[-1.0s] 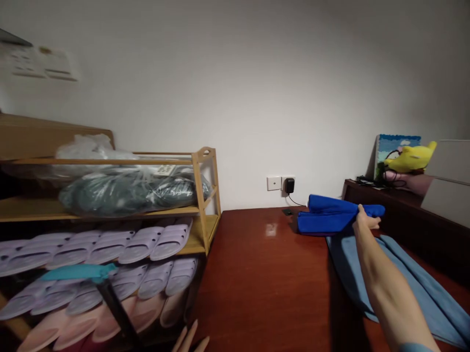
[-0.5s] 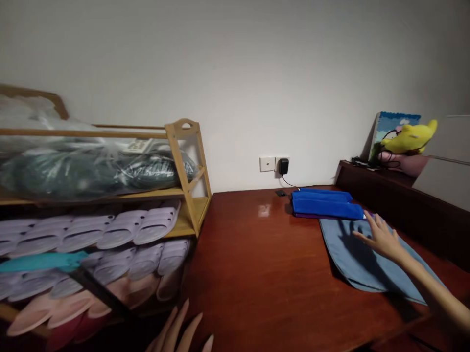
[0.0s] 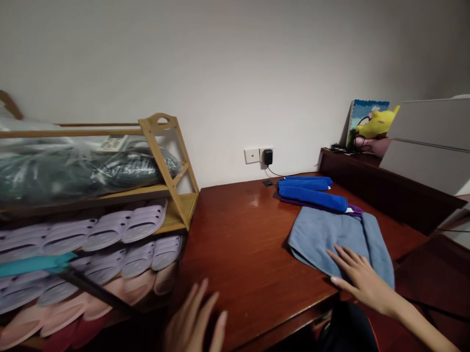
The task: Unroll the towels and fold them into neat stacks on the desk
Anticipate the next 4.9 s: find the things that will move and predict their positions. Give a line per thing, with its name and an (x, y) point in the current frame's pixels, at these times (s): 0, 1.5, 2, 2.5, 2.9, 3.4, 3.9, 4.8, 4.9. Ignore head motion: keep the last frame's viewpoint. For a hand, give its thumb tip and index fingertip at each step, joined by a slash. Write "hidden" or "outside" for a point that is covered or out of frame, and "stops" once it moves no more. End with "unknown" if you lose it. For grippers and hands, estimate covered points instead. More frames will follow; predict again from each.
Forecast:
light blue towel: (341, 242) hidden (245, 256) (245, 256) (239, 285) (253, 303) (268, 288) (261, 287) (263, 288)
royal blue rolled towels: (308, 193) (310, 183) (325, 185) stops
purple rolled towels: (355, 210) (322, 198) (330, 204) (322, 197) stops
right hand: (338, 278)/(329, 251) (300, 194)/(297, 184) (306, 186)/(311, 175) (324, 205)/(317, 201) (298, 306)/(280, 277) (323, 299)/(314, 281) (309, 266)/(305, 242) (291, 295)/(280, 263) (300, 291)/(286, 262)

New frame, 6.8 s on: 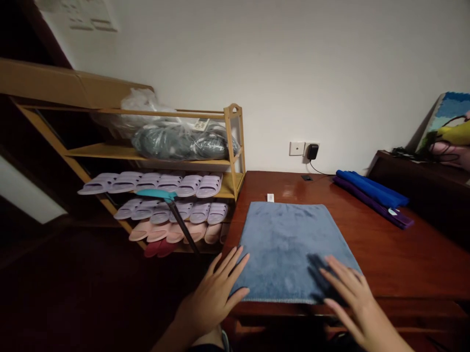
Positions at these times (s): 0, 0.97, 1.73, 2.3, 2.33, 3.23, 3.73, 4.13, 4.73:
light blue towel: (294, 246) (297, 252) (323, 254) (321, 249) (323, 250) (319, 247) (317, 241) (313, 248) (316, 245)
left hand: (247, 286)/(253, 255) (224, 266)/(235, 253) (261, 254)/(260, 234) (262, 224)/(258, 210) (260, 224)/(256, 210) (255, 222)/(253, 209) stops
right hand: (330, 299)/(320, 270) (251, 264)/(246, 265) unknown

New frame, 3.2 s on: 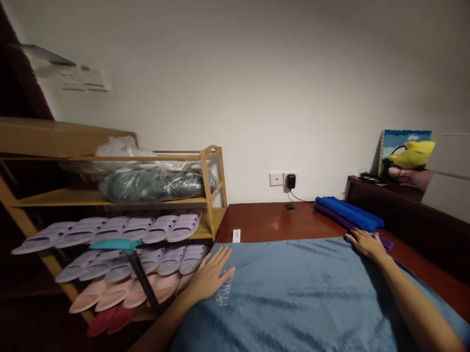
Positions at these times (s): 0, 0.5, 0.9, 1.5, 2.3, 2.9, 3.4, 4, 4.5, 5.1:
light blue towel: (308, 291) (306, 283) (302, 293) (305, 290) (304, 293) (308, 293) (305, 293) (302, 300) (309, 293) (307, 289)
left hand: (234, 269)/(233, 251) (233, 270)/(234, 251) (234, 270)/(234, 251) (235, 266)/(233, 248) (230, 279)/(231, 256) (221, 342)/(229, 296) outside/(236, 310) (230, 305)/(237, 277) (240, 257)/(236, 243) (240, 253)/(232, 240)
right hand: (348, 235)/(350, 231) (352, 228)/(357, 227) (361, 236)/(362, 235) (350, 241)/(356, 235) (395, 267)/(388, 257) (406, 295)/(396, 272) (371, 340)/(354, 296) (364, 330)/(344, 301) (356, 249)/(358, 240) (354, 242)/(358, 235)

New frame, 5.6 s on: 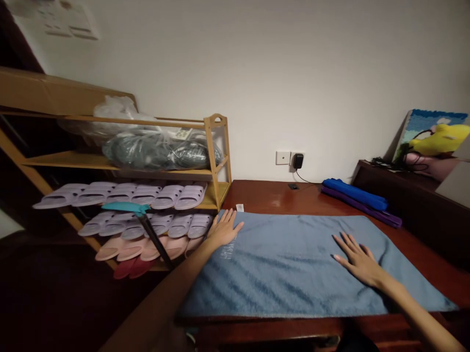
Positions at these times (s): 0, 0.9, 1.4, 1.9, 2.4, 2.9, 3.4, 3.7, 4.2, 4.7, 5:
left hand: (242, 223)/(235, 212) (272, 228)/(267, 215) (271, 231)/(266, 218) (259, 264)/(258, 239) (237, 284)/(237, 253) (241, 296)/(248, 261) (261, 332)/(277, 291) (261, 331)/(279, 294) (275, 292)/(286, 263) (301, 209)/(299, 210) (301, 215)/(298, 212)
right hand: (337, 253)/(336, 233) (366, 234)/(364, 225) (354, 230)/(357, 221) (373, 243)/(372, 232) (386, 258)/(383, 243) (388, 268)/(383, 249) (359, 303)/(348, 271) (361, 322)/(353, 287) (376, 324)/(376, 294) (323, 335)/(329, 306) (322, 330)/(326, 307)

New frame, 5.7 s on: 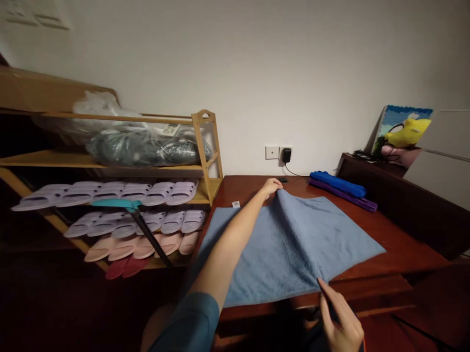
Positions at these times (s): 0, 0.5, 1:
light blue towel: (294, 241) (286, 243) (280, 216)
left hand: (284, 188)/(283, 187) (256, 174)/(257, 169) (238, 161)/(237, 159)
right hand: (322, 299)/(321, 284) (351, 221)/(353, 213) (342, 178)/(345, 171)

